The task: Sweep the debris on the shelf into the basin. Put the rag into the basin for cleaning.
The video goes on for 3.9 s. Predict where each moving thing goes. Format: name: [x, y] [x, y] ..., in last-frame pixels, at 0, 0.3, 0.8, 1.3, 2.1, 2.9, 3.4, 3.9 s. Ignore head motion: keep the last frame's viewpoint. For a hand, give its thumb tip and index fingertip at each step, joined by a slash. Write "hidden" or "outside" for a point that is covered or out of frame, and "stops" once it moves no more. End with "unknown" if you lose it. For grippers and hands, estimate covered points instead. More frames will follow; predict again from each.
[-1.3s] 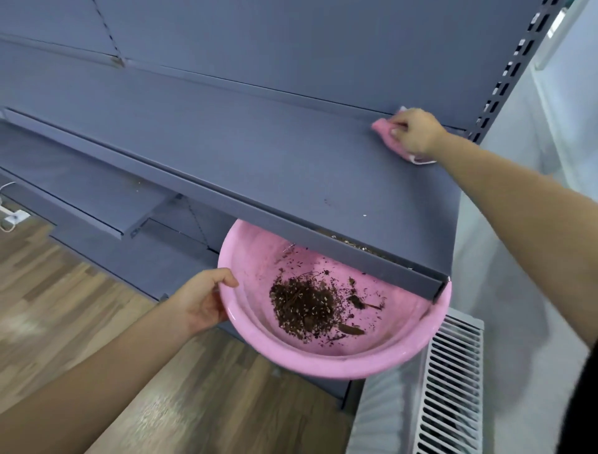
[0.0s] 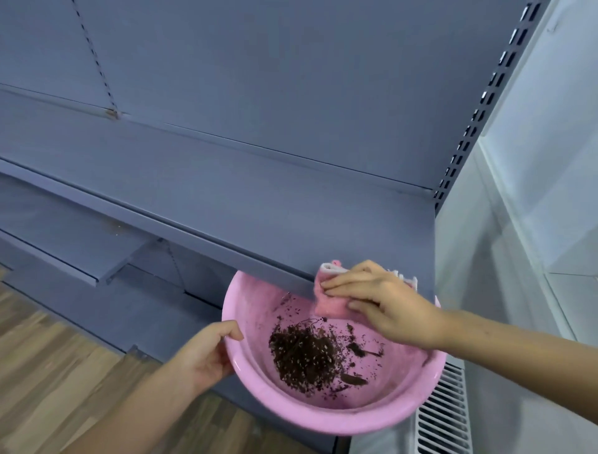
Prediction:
pink plastic basin: [333, 348] [336, 357] [331, 358] [335, 360] [308, 391] outside outside [344, 286]
pink rag: [338, 293] [377, 210] [270, 212] [401, 202] [378, 308] [372, 397] [405, 431] [405, 244]
left hand: [241, 342]/[254, 334] [243, 355]/[257, 345] [236, 359]/[249, 350] [245, 358]/[258, 349] [230, 374]/[231, 367] outside outside [267, 221]/[277, 221]
right hand: [346, 302]/[326, 296] [379, 202]/[374, 203] [272, 213]/[265, 214] [395, 201]/[391, 203] [388, 318]/[376, 314] [332, 390]/[368, 391] [350, 409]/[386, 399] [395, 224]/[401, 240]

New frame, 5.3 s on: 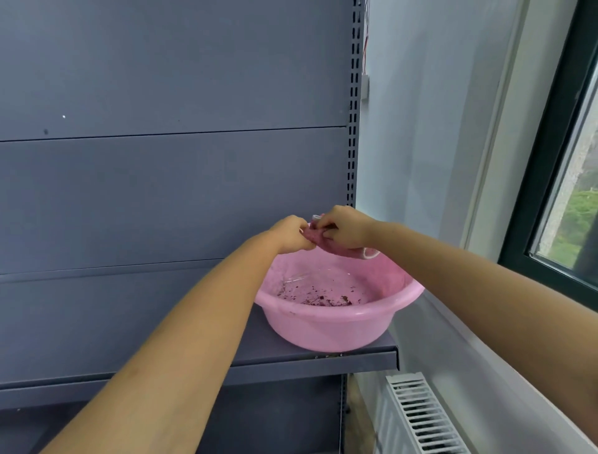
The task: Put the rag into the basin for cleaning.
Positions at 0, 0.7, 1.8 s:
pink rag: [332, 242] [335, 239] [330, 261]
left hand: [312, 247]/[308, 247] [312, 209]/[314, 206] [283, 231]/[302, 230]
right hand: [324, 230]/[316, 237] [343, 206]/[324, 200] [372, 221]/[354, 221]

